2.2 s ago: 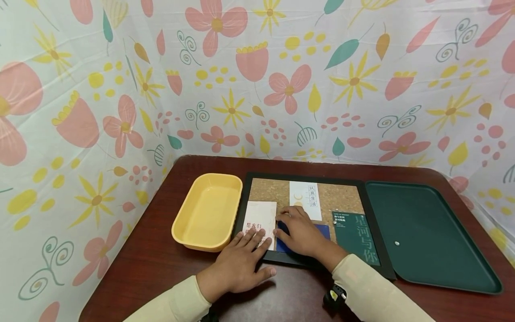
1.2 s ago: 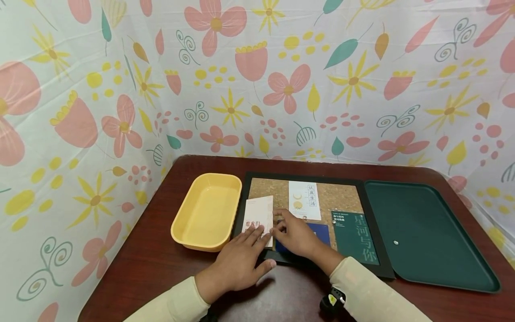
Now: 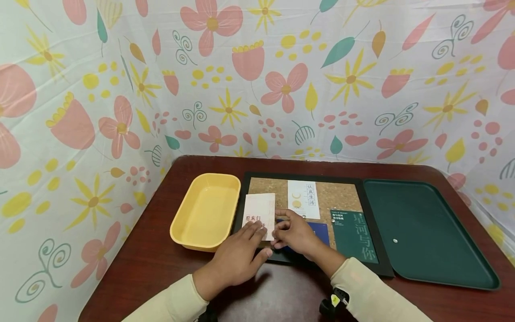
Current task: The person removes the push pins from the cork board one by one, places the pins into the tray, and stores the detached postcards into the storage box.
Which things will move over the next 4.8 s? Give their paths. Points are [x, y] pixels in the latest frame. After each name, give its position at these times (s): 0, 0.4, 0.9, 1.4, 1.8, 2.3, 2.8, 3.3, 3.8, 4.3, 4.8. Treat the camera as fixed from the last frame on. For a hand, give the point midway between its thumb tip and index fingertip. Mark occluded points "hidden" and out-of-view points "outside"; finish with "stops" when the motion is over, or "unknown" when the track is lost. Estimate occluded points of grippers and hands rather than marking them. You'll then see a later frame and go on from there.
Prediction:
left hand: [276, 240] [269, 231] [245, 212] [219, 204] [203, 202] [186, 208] [185, 212] stops

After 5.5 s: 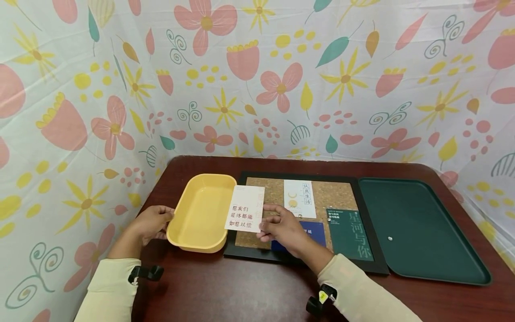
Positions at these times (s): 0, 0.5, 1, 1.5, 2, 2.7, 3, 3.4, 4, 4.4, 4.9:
pale pink postcard with red writing: [245, 208] [242, 210] [239, 211] [234, 211] [230, 212] [227, 213] [222, 215] stops
left hand: [184, 214] [183, 214] [183, 214] [183, 214] [183, 213] [183, 214] [183, 213] [183, 213] [184, 213] [182, 208] [181, 197]
right hand: [269, 216] [266, 217] [263, 218] [257, 219] [254, 219] [250, 220] [249, 220] [250, 220] [252, 223] [256, 224] [265, 220]

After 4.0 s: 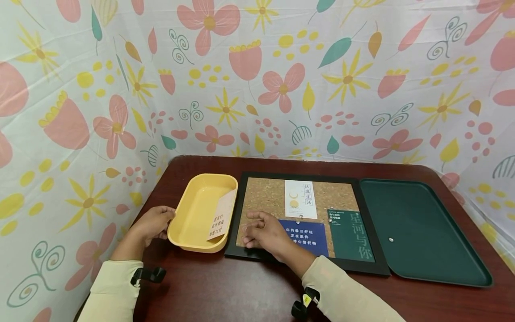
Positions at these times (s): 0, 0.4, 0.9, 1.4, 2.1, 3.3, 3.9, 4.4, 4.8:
left hand: [185, 213] [183, 208] [182, 197] [197, 197] [229, 208] [276, 241] [286, 254] [290, 258] unknown
right hand: [253, 223] [257, 224] [266, 221] [276, 219] [287, 217] [302, 214] [304, 218] [306, 223] [305, 224]

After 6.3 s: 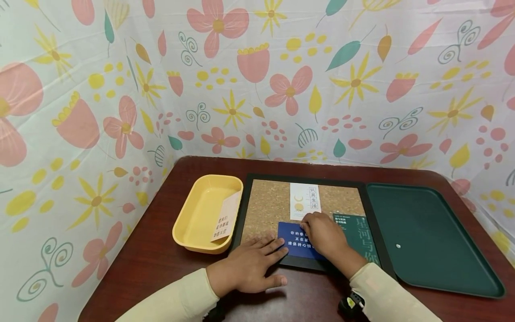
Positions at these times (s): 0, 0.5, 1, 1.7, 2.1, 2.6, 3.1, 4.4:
small dark push pin: [301, 224] [303, 222] [306, 221] [316, 221] [322, 221] [330, 221] [337, 222] [352, 223]
right hand: [310, 225] [310, 224] [315, 223] [325, 222] [331, 223] [338, 222] [345, 223] [360, 225]

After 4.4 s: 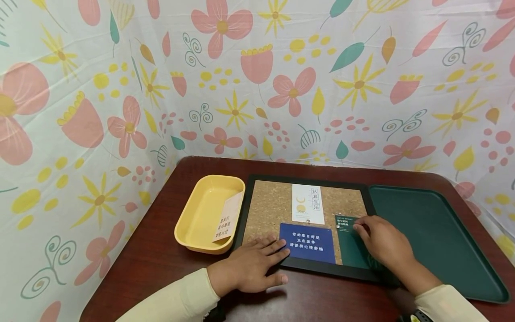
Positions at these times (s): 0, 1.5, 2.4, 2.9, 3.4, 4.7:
small dark push pin: [354, 224] [374, 229] [384, 231] [389, 232] hidden hidden
right hand: [362, 227] [383, 232] [393, 234] [397, 233] [398, 234] [381, 232]

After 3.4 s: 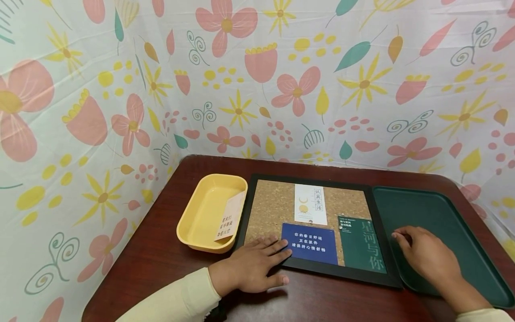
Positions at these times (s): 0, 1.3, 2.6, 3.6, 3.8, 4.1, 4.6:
right hand: [402, 236] [384, 234] [357, 228] [342, 230] [339, 231] [336, 231] [335, 232]

